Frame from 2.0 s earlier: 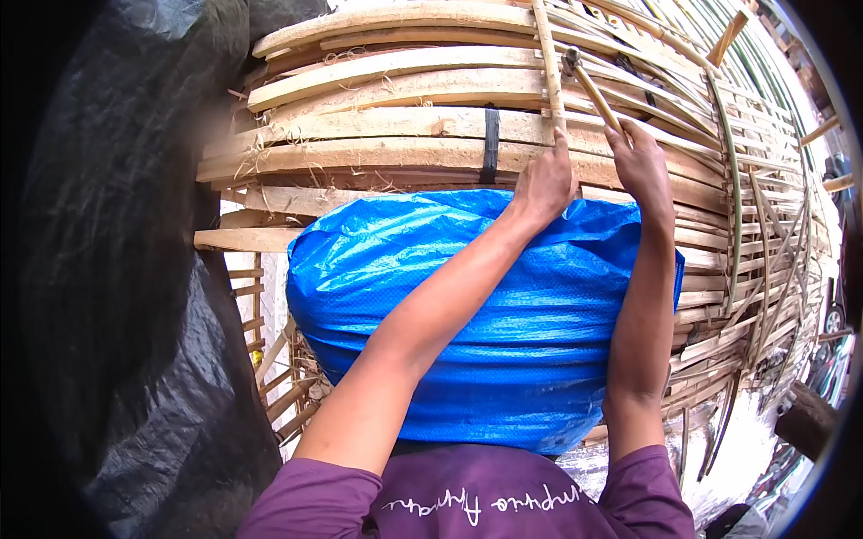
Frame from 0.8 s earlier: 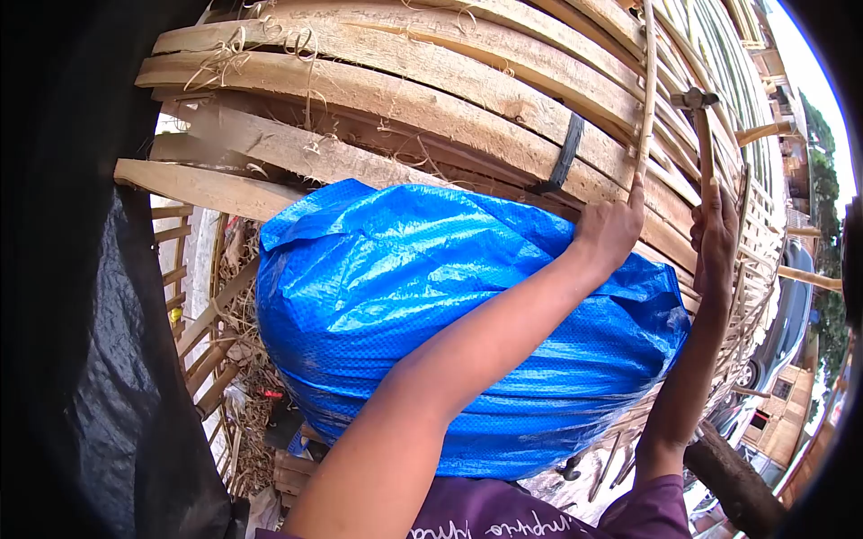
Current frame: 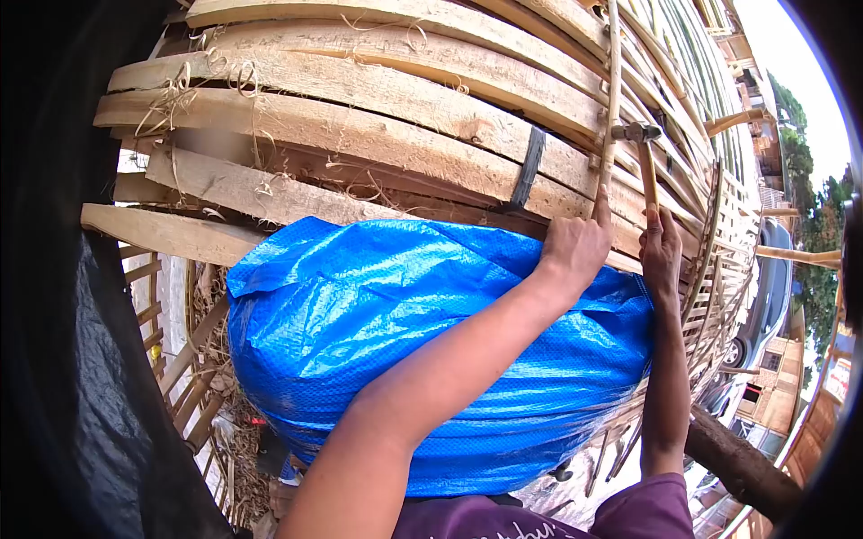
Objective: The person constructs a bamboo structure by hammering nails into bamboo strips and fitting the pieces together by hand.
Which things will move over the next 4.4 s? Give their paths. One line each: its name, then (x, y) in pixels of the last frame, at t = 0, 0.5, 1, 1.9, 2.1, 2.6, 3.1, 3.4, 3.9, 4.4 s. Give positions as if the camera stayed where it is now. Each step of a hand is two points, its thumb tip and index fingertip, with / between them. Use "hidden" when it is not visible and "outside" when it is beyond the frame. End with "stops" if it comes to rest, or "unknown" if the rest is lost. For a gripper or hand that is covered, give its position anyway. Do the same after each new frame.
wooden-handled hammer: (646, 164) (669, 159) (707, 173) (676, 191) (675, 195) (654, 193) (657, 173) (644, 170) (669, 173) (670, 181)
bamboo crosspiece with nailed slats: (614, 101) (614, 102) (614, 115) (626, 124) (624, 119) (620, 126) (621, 118) (622, 118) (618, 125) (618, 131)
left hand: (586, 239)/(596, 187) (582, 243)/(592, 185) (587, 241)/(594, 185) (615, 242)/(600, 197) (607, 236)/(594, 192) (598, 236)/(599, 172) (592, 238)/(594, 176) stops
right hand: (653, 213)/(645, 215) (667, 209)/(651, 213) (698, 225)/(678, 219) (672, 234)/(656, 235) (672, 239)/(655, 238) (656, 239)/(643, 243) (662, 223)/(655, 218) (648, 214)/(643, 215) (664, 218)/(650, 220) (664, 223)/(649, 230)

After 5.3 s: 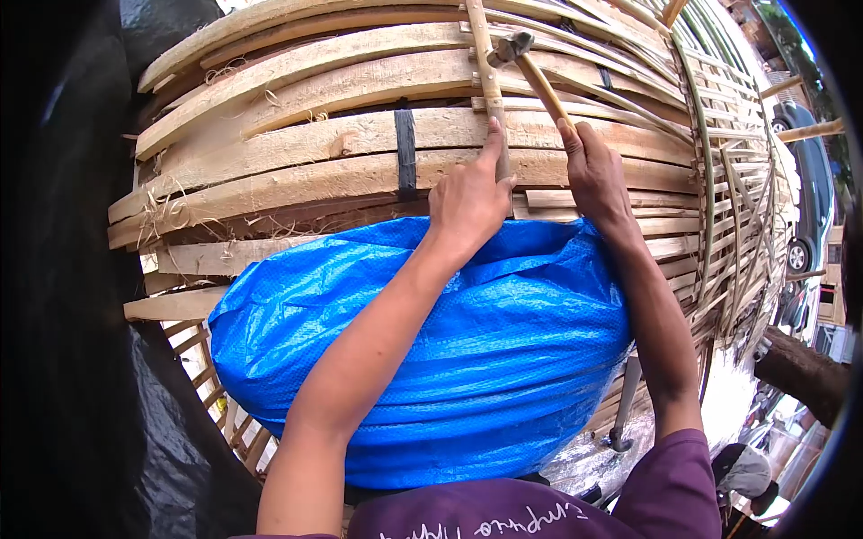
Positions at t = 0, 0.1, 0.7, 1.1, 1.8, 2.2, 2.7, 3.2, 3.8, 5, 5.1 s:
wooden-handled hammer: (539, 85) (558, 52) (561, 59) (527, 65) (527, 76) (588, 59) (623, 36) (598, 36) (481, 72) (498, 33) outside
left hand: (511, 182)/(491, 124) (510, 180)/(490, 121) (515, 181)/(494, 122) (515, 182)/(494, 120) (515, 183)/(493, 122) (519, 182)/(474, 131) (515, 177)/(497, 184) (520, 183)/(498, 181) (517, 181)/(497, 181) (522, 173)/(517, 183) (523, 176)/(518, 179)
right hand: (564, 127)/(572, 146) (581, 100)/(583, 124) (561, 105)/(564, 123) (546, 105)/(553, 120) (544, 111)/(556, 126) (604, 106)/(594, 129) (627, 91)/(614, 111) (606, 87)/(601, 107) (506, 114)/(522, 126) (538, 71)/(554, 99) (574, 26)/(577, 64)

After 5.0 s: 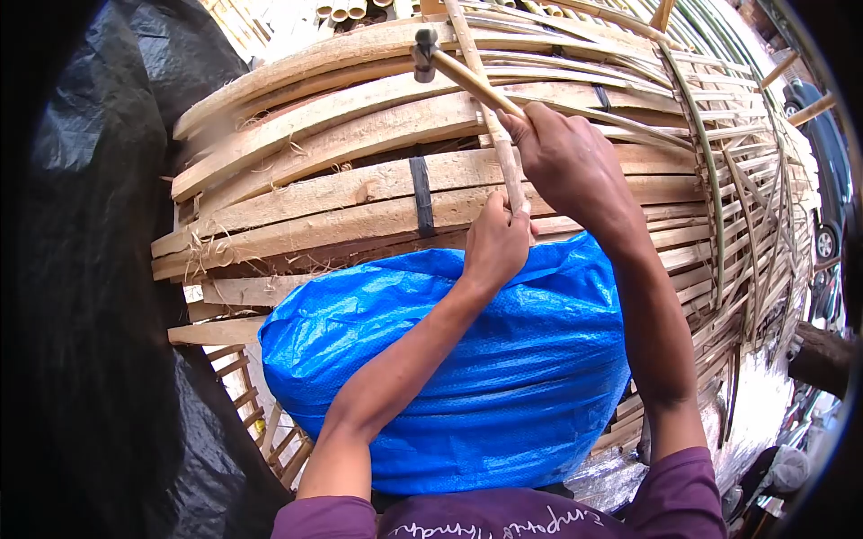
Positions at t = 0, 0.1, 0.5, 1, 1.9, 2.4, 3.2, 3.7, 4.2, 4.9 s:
wooden-handled hammer: (479, 89) (496, 46) (516, 60) (412, 12) outside (435, 6) (371, 26) outside outside outside
bamboo crosspiece with nailed slats: (485, 94) (485, 95) (484, 101) (482, 118) (478, 85) (487, 106) (484, 91) (489, 98) (483, 85) (483, 85)
left hand: (524, 206)/(521, 214) (525, 208)/(522, 211) (525, 210)/(515, 212) (522, 206)/(511, 207) (528, 193)/(526, 211) (526, 190)/(532, 206) (539, 175)/(541, 192) (530, 189)/(531, 206) (537, 186)/(538, 204) (539, 189)/(538, 207)
right hand: (515, 118)/(535, 139) (530, 78)/(544, 108) outside (378, 23)/(397, 60) unknown

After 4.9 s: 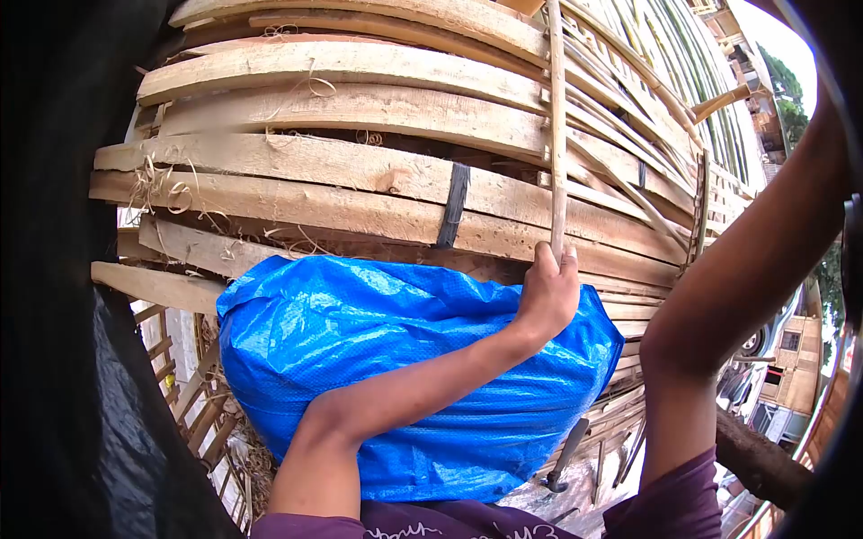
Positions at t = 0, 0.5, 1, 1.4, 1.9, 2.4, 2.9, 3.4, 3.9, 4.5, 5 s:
wooden-handled hammer: (663, 52) (638, 79) (772, 128) (691, 140) (724, 117) (684, 123) (695, 181) (680, 316) (677, 315) (665, 312) (637, 309)
bamboo crosspiece with nailed slats: (558, 124) (555, 126) (558, 128) (557, 136) (559, 131) (562, 134) (563, 131) (596, 145) (612, 159) (577, 166) (579, 158)
left hand: (570, 249)/(556, 260) (568, 252)/(554, 259) (566, 249)/(554, 261) (565, 253)/(555, 262) (562, 254)/(551, 263) (575, 256)/(557, 267) (560, 248)/(543, 263) (588, 246)/(573, 257) (599, 248)/(589, 261) (557, 256)/(554, 262) (503, 434)/(497, 416)

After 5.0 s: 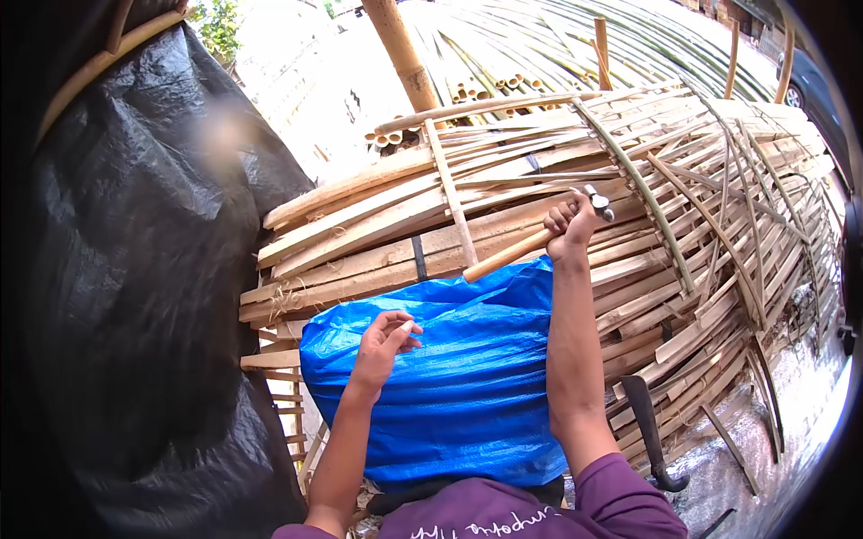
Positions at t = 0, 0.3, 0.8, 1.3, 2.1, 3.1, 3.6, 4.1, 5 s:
wooden-handled hammer: (543, 237) (551, 263) (654, 315) (548, 199) hidden hidden (411, 137) (486, 123) (485, 108)
left hand: (408, 323)/(412, 320) (389, 397)/(395, 388) (363, 438)/(369, 416) (425, 294)/(423, 265) (469, 222)/(472, 232) (491, 229)/(480, 231) (491, 233)/(482, 234) (486, 225)/(481, 232) (482, 203)/(464, 211)
right hand: (576, 188)/(580, 212) (585, 202)/(590, 223) (722, 268)/(715, 303) (547, 134)/(544, 179) (314, 29)/(323, 23) (362, 66)/(366, 72) (397, 111)/(394, 107) (497, 74)/(505, 98) (471, 79)/(488, 100)

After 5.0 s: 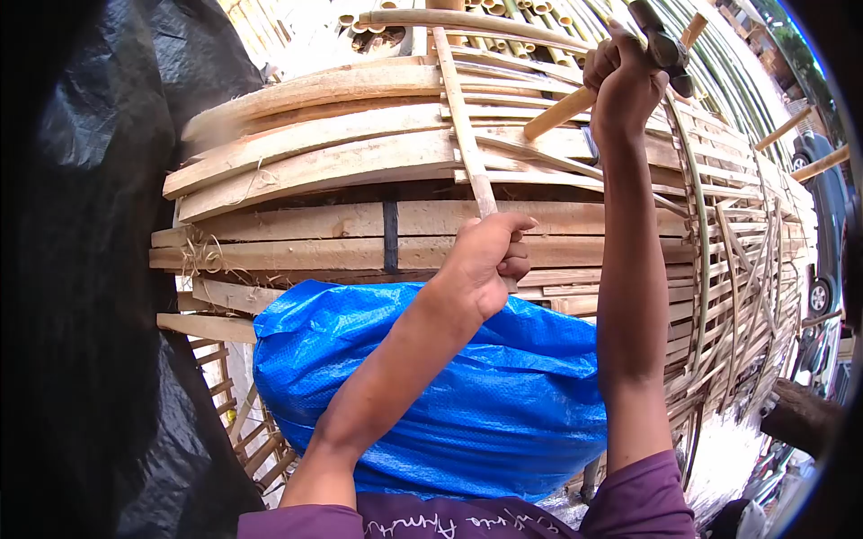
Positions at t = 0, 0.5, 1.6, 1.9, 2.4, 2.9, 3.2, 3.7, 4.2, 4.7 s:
wooden-handled hammer: (614, 81) (619, 126) (632, 149) (636, 152) (642, 156) (644, 160) (647, 161) (647, 160) (651, 161) (643, 165)
bamboo crosspiece with nailed slats: (465, 137) (463, 144) (451, 152) (447, 140) (443, 142) (445, 139) (449, 134) (448, 133) (453, 147) (476, 156)
left hand: (533, 217)/(503, 222) (519, 237)/(495, 240) (461, 73)/(418, 57) (460, 65)/(445, 66) (463, 64)/(450, 64) (472, 60)/(463, 66) (473, 53)/(462, 61) (473, 53)/(464, 64) (475, 52)/(469, 60) (498, 69)/(496, 76)
right hand: (613, 22)/(628, 73) (656, 79)/(656, 119) (662, 108)/(652, 153) (665, 111)/(653, 149) (672, 120)/(661, 155) (675, 121)/(662, 163) (670, 119)/(651, 155) (664, 117)/(639, 149) (671, 113)/(649, 154) (665, 119)/(650, 160)

